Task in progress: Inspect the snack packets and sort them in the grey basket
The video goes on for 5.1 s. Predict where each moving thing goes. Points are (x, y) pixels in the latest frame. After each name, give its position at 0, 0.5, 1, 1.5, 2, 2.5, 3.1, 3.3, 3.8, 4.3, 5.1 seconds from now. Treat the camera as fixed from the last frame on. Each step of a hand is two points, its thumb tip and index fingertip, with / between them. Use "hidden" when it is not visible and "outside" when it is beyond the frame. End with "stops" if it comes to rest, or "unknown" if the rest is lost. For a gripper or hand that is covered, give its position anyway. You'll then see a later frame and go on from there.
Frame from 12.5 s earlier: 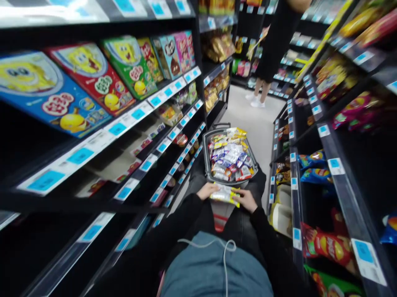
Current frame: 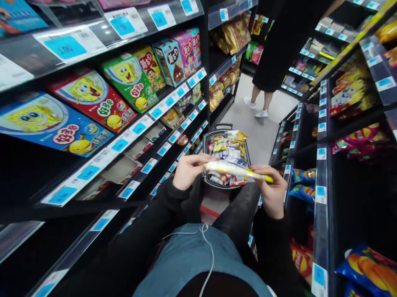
yellow gummy candy packet: (236, 170) (232, 190) (226, 162) (230, 154) stops
yellow gummy candy packet: hidden hidden hidden hidden hidden (213, 161) (223, 189) (221, 184) (221, 187) (218, 191) (221, 208)
left hand: (214, 167)/(214, 164) (213, 185)/(215, 182) (179, 159)/(180, 156) (170, 120)/(168, 114) (175, 117)/(178, 116) (207, 167)/(212, 168) (207, 192)/(210, 168) (207, 190)/(206, 171) (206, 186)/(209, 181) (205, 187)/(205, 188) (198, 193)/(187, 161)
right hand: (253, 177)/(254, 175) (247, 197)/(244, 195) (230, 160)/(231, 160) (226, 169)/(227, 170) (233, 196)/(232, 198) (223, 167)/(218, 162) (238, 180)/(238, 165) (233, 193)/(244, 166) (234, 192)/(232, 186) (236, 186)/(240, 194) (248, 202)/(257, 194)

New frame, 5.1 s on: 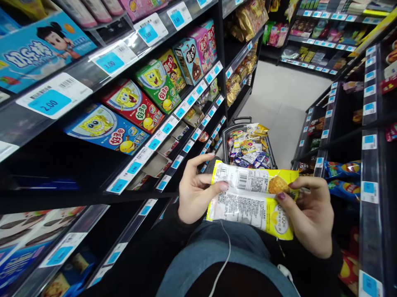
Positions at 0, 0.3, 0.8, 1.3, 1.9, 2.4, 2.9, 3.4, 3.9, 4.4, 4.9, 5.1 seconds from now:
yellow gummy candy packet: (251, 198) (252, 189) (248, 187) (245, 179) (248, 178) (248, 175) (249, 179) (250, 184) (256, 196) (248, 181) (245, 181) (244, 180)
left hand: (228, 184)/(213, 152) (231, 181)/(232, 174) (230, 178)/(230, 173) (230, 173)/(230, 167) (231, 173)/(231, 167) (232, 173)/(232, 165) (232, 176)/(233, 167) (231, 186)/(232, 182) (226, 203)/(236, 204) (237, 186)/(237, 168) (230, 181)/(230, 180) (230, 181)/(230, 180)
right hand: (281, 194)/(291, 186) (274, 188)/(270, 171) (270, 180)/(263, 176) (271, 178)/(264, 163) (274, 180)/(272, 164) (276, 181)/(272, 167) (277, 180)/(273, 174) (274, 189)/(272, 186) (280, 199)/(283, 197) (263, 184)/(262, 176) (259, 187)/(253, 187) (254, 187)/(253, 187)

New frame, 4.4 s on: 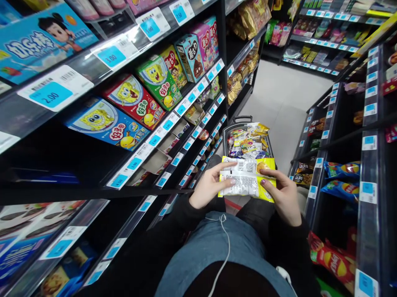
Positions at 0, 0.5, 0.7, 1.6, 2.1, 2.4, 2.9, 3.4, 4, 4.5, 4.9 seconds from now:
yellow gummy candy packet: (247, 178) (244, 178) (244, 178) (237, 180) (241, 146) stops
yellow gummy candy packet: hidden hidden hidden hidden hidden hidden (224, 143) (240, 188) (242, 192) (242, 185) (244, 184)
left hand: (237, 183)/(237, 165) (230, 178)/(229, 177) (229, 177)/(230, 176) (226, 171)/(225, 170) (198, 108)/(199, 107) unknown
right hand: (262, 181)/(262, 173) (258, 184)/(253, 184) (253, 184)/(252, 184) (246, 183)/(244, 182) (242, 147)/(242, 149) (239, 155)/(240, 156) (231, 151)/(227, 151) (250, 181)/(243, 173) (258, 201)/(255, 189) (257, 189)/(256, 181) (258, 191)/(256, 181)

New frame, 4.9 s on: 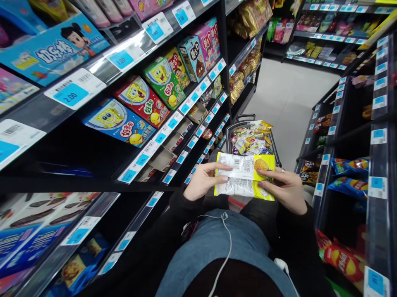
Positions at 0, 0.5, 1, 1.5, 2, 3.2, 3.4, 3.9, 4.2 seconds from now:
yellow gummy candy packet: (244, 176) (245, 178) (246, 183) (244, 177) (245, 177) (246, 175) (245, 174) (242, 173) (239, 188)
left hand: (230, 180)/(231, 169) (230, 170)/(229, 174) (228, 172)/(229, 158) (225, 165)/(228, 163) (228, 164)/(230, 163) (231, 176)/(229, 175) (231, 175)/(225, 173) (219, 167)/(218, 164) (212, 183)/(207, 183)
right hand: (259, 183)/(257, 173) (261, 177)/(263, 184) (268, 180)/(277, 162) (265, 178)/(269, 155) (266, 177)/(263, 168) (254, 181)/(252, 180) (252, 179)/(260, 175) (256, 178)/(256, 172) (261, 197)/(256, 200)

